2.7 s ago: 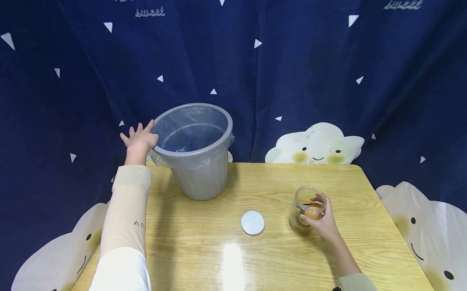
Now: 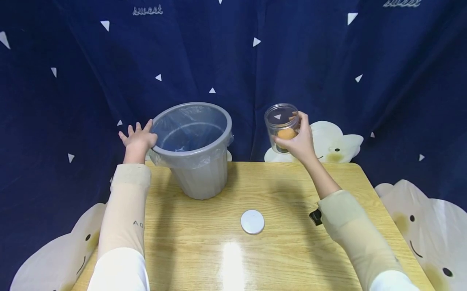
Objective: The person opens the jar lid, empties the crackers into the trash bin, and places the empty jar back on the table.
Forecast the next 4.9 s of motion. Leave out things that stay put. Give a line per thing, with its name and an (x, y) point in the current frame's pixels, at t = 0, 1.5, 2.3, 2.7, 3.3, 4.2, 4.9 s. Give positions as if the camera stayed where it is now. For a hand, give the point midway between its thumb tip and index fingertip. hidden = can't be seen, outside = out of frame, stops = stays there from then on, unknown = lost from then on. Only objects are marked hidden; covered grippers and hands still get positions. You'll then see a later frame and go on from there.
clear plastic jar: (282, 129) (260, 107) (238, 110) (235, 111) (231, 112) stops
bunch of round crackers: (285, 136) (261, 116) (238, 119) (235, 119) (231, 119) (225, 119) (226, 120)
right hand: (285, 126) (260, 106) (238, 112) (234, 112) (229, 111) (223, 115) unknown

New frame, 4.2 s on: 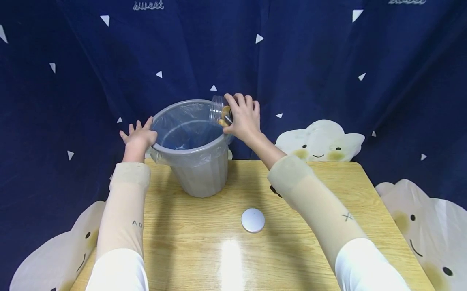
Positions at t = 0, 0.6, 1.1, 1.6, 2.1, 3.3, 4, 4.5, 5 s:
bunch of round crackers: (226, 117) (227, 118) (228, 118) (227, 119) (228, 120) (227, 120) (217, 120) stops

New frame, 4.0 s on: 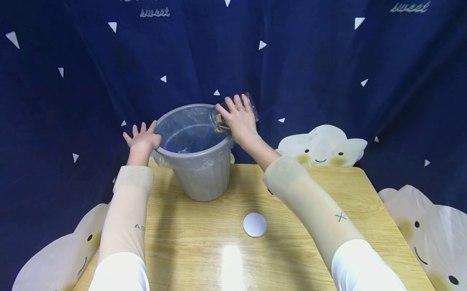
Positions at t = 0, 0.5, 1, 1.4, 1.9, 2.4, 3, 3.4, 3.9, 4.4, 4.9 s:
clear plastic jar: (233, 113) (233, 112) (232, 112) (229, 107) (225, 103) (225, 103) (229, 106) (232, 109) (239, 117) (254, 127) (270, 137)
bunch of round crackers: (220, 124) (220, 124) (219, 124) (212, 130) hidden hidden hidden hidden hidden hidden hidden
right hand: (229, 113) (228, 112) (224, 112) (221, 109) (217, 108) (216, 108) (224, 107) (228, 112) (236, 117) (252, 126) (270, 136)

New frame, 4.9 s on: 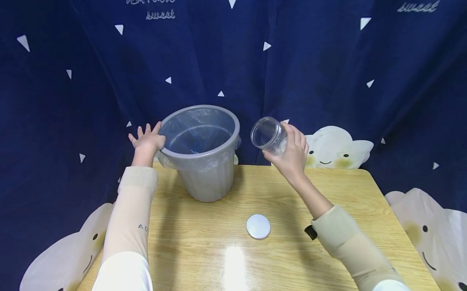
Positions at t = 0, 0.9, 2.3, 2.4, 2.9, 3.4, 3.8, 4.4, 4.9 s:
clear plastic jar: (274, 138) (295, 162) (310, 203) (310, 205) (311, 212) (310, 216) stops
right hand: (274, 137) (297, 163) (313, 204) (313, 206) (313, 213) (312, 216) stops

